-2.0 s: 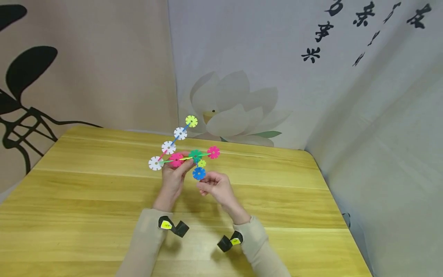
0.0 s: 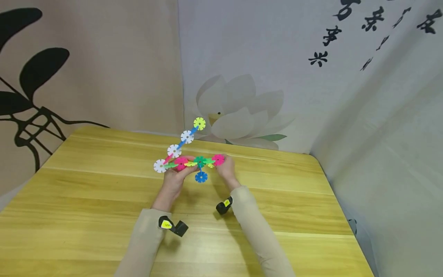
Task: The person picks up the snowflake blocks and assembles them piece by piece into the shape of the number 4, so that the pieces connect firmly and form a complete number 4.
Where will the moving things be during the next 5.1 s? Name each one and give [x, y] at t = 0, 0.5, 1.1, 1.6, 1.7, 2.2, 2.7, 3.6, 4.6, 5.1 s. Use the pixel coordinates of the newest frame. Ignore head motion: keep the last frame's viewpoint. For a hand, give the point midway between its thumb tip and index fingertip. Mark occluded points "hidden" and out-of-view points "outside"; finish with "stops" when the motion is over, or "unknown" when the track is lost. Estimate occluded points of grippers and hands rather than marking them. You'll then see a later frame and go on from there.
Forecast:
multicolored snowflake block assembly: [187, 158] [190, 158] [195, 161] [198, 161] [198, 161] [198, 160] [197, 158] [200, 158] [198, 157] [194, 156]
yellow snowflake block: [210, 165] [232, 150] [220, 159] [216, 159] [215, 159] [213, 158] [212, 157] [215, 159] [213, 158] [208, 158]
left hand: [192, 163] [196, 162] [201, 165] [203, 166] [204, 167] [202, 167] [202, 166] [206, 168] [204, 168] [199, 166]
right hand: [210, 160] [230, 151] [220, 157] [213, 154] [212, 155] [207, 155] [206, 156] [209, 158] [210, 159] [210, 154]

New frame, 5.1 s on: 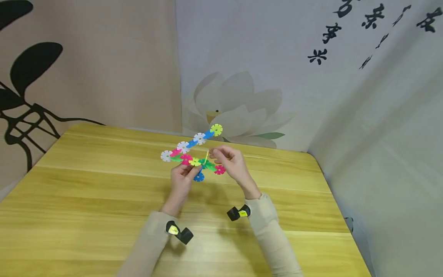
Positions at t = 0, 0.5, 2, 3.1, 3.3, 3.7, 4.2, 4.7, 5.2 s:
multicolored snowflake block assembly: [191, 155] [174, 148] [172, 148] [185, 152] [185, 152] [185, 152] [186, 155] [188, 155] [186, 153]
yellow snowflake block: [206, 157] [189, 149] [189, 148] [200, 154] [201, 154] [201, 156] [200, 159] [202, 162] [201, 154]
green snowflake block: hidden hidden [196, 154] [206, 146] [206, 147] [205, 148] [204, 152] [207, 156] [204, 146]
left hand: [197, 166] [180, 159] [178, 158] [187, 164] [187, 164] [188, 165] [188, 168] [190, 168] [191, 165]
right hand: [208, 153] [196, 154] [194, 152] [207, 143] [207, 144] [203, 145] [202, 148] [205, 151] [212, 151]

